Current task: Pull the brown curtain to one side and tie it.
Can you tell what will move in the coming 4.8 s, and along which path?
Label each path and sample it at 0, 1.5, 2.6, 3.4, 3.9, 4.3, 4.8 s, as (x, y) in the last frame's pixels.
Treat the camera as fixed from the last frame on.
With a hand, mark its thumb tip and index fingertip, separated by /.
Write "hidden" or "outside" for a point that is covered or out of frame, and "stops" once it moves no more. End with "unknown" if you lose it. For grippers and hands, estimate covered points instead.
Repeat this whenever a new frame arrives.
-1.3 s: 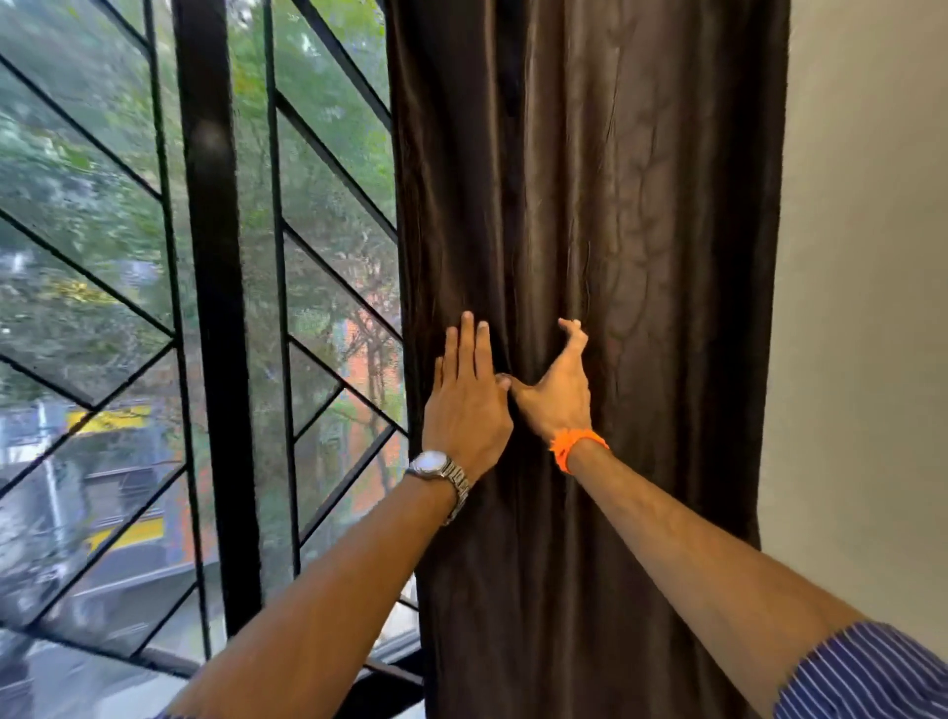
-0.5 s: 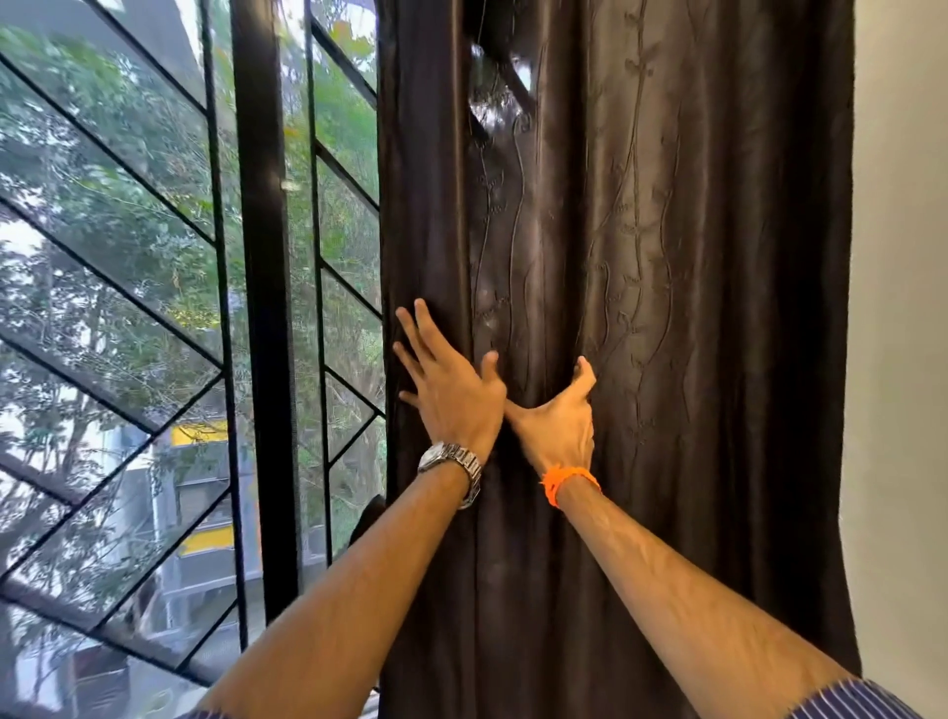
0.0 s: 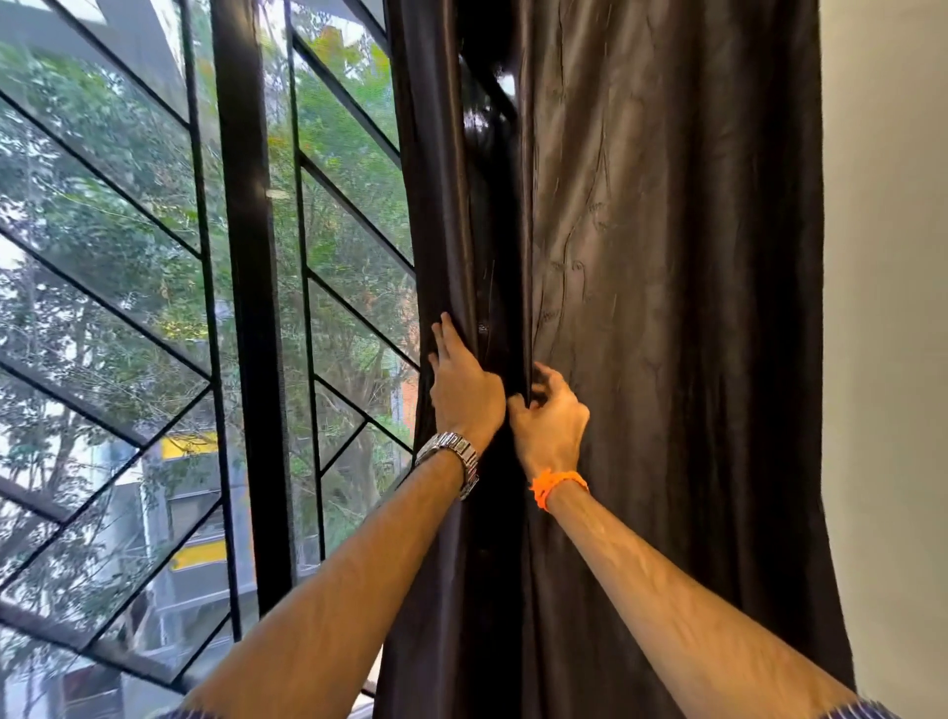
brown curtain: (615, 363) (611, 321) (656, 348) (664, 362) (626, 347) (475, 346) (186, 359)
left hand: (477, 377)/(440, 315) (454, 362)/(435, 281) (542, 352)/(536, 286) (585, 320)/(578, 315) (553, 316)/(536, 340) (367, 311)/(361, 327) outside/(27, 332)
right hand: (519, 394)/(532, 364) (572, 309)/(658, 305) (593, 377)/(658, 354) (584, 390)/(576, 377) (537, 406)/(540, 388) (356, 396)/(362, 383) outside/(6, 409)

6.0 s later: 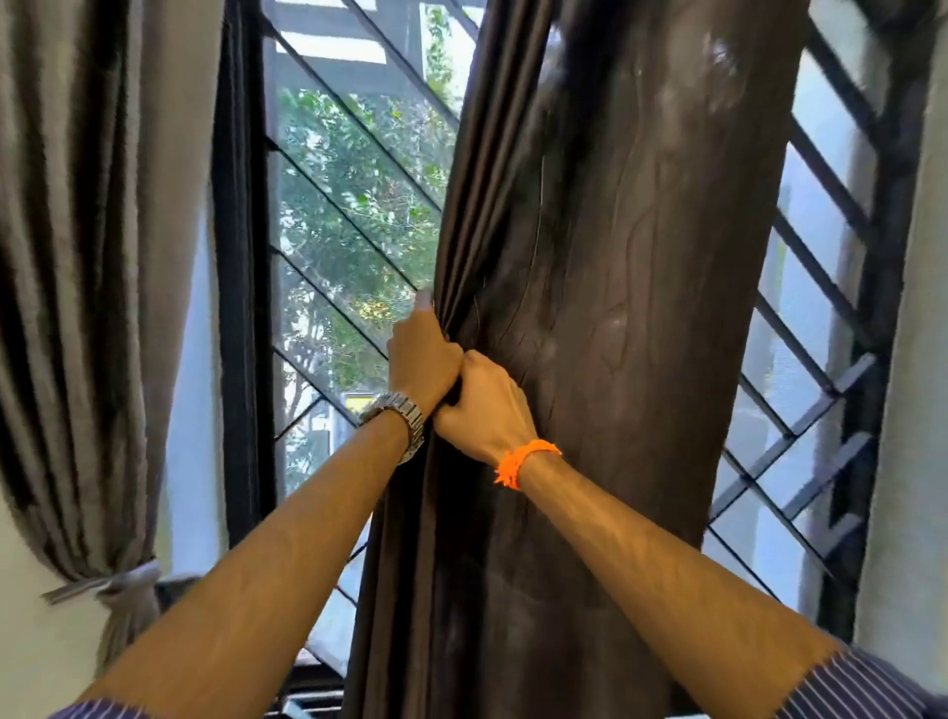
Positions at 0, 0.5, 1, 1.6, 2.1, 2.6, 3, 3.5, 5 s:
brown curtain: (585, 356) (715, 354) (774, 322) (661, 332) (623, 331) (630, 335) (638, 357) (659, 390) (679, 499)
left hand: (441, 344)/(437, 303) (642, 347)/(592, 266) (691, 333)/(637, 258) (641, 329)/(624, 273) (679, 330)/(617, 307) (627, 345)/(640, 318) (627, 352)/(654, 331) (654, 426)/(623, 410) (706, 530)/(687, 522)
right hand: (433, 396)/(447, 386) (692, 369)/(687, 361) (821, 318)/(929, 242) (685, 376)/(667, 346) (612, 409)/(586, 375) (621, 370)/(613, 355) (622, 396)/(600, 382) (647, 438)/(652, 417) (713, 565)/(689, 545)

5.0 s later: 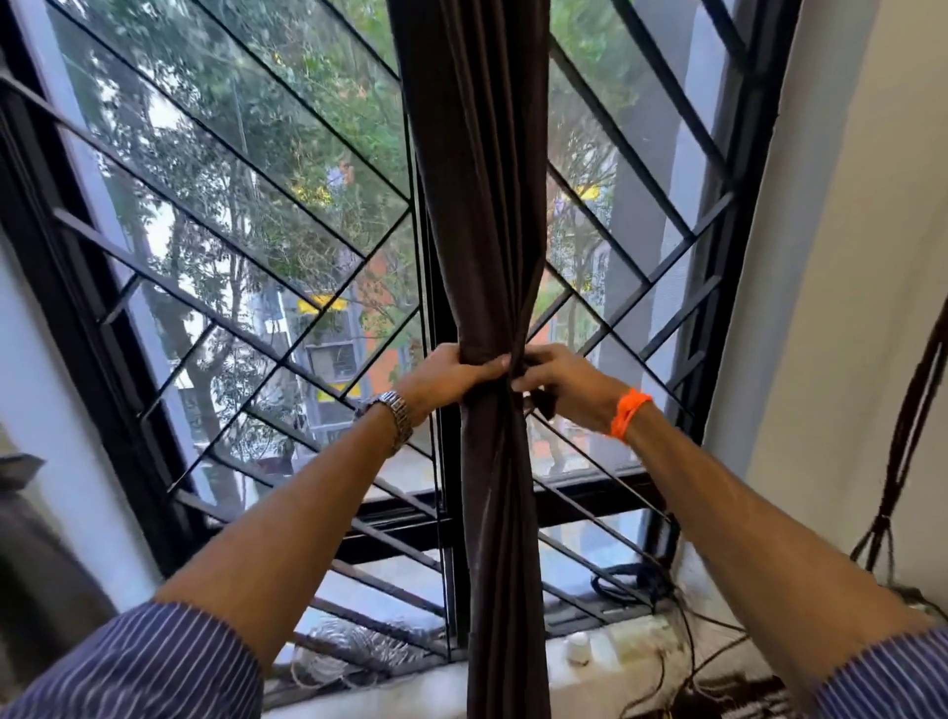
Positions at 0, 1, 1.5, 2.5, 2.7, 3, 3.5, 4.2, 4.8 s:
brown curtain: (492, 341) (487, 349) (495, 345) (472, 353) (460, 345) (480, 323) (479, 326) (455, 338) (446, 331)
brown fabric curtain tie: (536, 397) (490, 395) (497, 390) (482, 399) (508, 420) (516, 394) (509, 383) (469, 368) (455, 369)
left hand: (514, 366)/(507, 363) (471, 404)/(480, 399) (493, 395)/(475, 370) (463, 424)/(474, 403) (493, 410)/(496, 401) (505, 398)/(503, 387) (496, 388)/(472, 366) (477, 386)/(466, 375) (457, 383)/(453, 373)
right hand: (513, 395)/(495, 380) (500, 385)/(494, 359) (509, 377)/(512, 352) (500, 368)/(486, 364) (486, 366)/(476, 361) (491, 375)/(498, 343) (539, 408)/(532, 366) (466, 342)/(470, 335) (442, 346)/(472, 331)

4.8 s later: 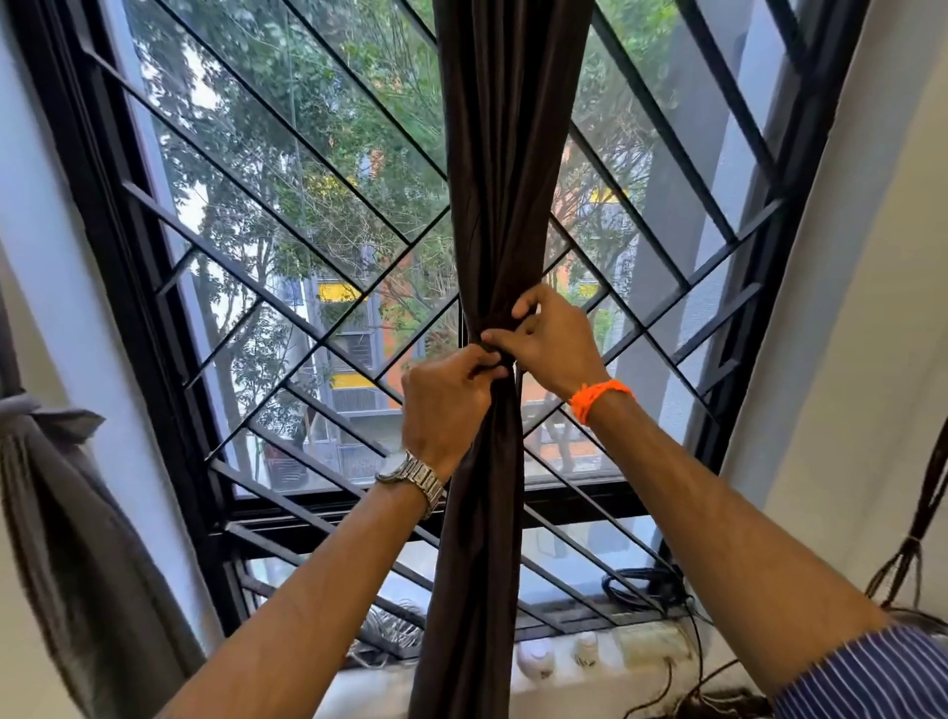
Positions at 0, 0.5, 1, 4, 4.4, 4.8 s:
brown curtain: (493, 319) (482, 319) (490, 310) (294, 51) outside outside
brown fabric curtain tie: (499, 356) (489, 358) (493, 345) outside stops
left hand: (501, 369)/(498, 359) (475, 358)/(485, 347) (491, 341)/(486, 325) (282, 36)/outside outside outside
right hand: (487, 333)/(518, 320) (497, 374)/(488, 347) (495, 377)/(488, 347) unknown

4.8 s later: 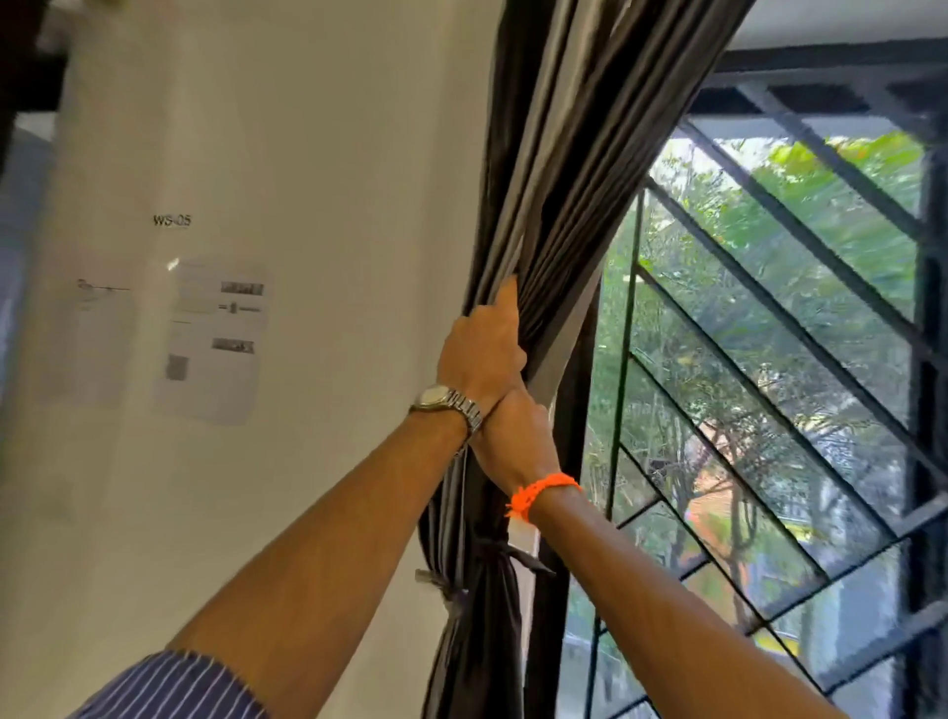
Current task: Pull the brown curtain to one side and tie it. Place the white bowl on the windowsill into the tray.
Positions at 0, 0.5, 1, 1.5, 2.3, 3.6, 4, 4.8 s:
brown curtain: (530, 334) (539, 370) (633, 425) (840, 472) outside stops
left hand: (506, 333)/(508, 268) (514, 342)/(520, 283) (626, 394)/(673, 328) (868, 507)/(893, 424) outside outside outside outside
right hand: (470, 402)/(477, 380) (487, 421)/(500, 377) (590, 502)/(603, 436) (904, 559)/(881, 518) outside outside outside outside

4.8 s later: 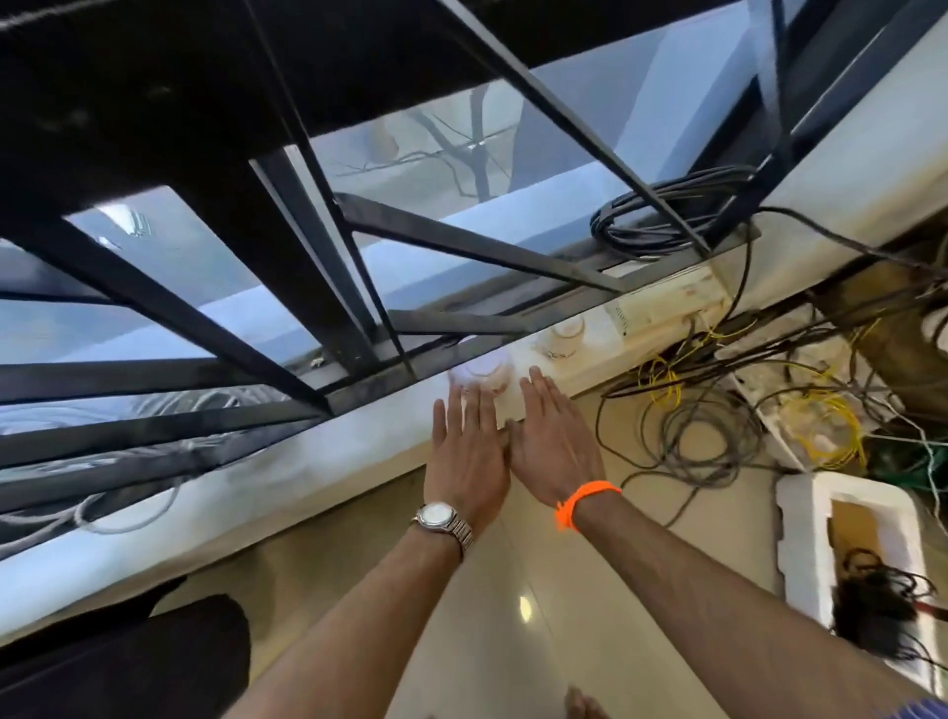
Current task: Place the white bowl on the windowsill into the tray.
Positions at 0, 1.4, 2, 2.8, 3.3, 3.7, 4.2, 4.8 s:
white bowl: (483, 371) (490, 386) (507, 446) (709, 522) hidden hidden hidden hidden
left hand: (502, 426)/(481, 382) (487, 418)/(455, 371) (499, 465)/(458, 428) (616, 501)/(584, 442) outside/(937, 714) unknown
right hand: (512, 420)/(525, 374) (498, 419)/(506, 350) (507, 460)/(523, 397) (752, 525)/(714, 456) outside unknown

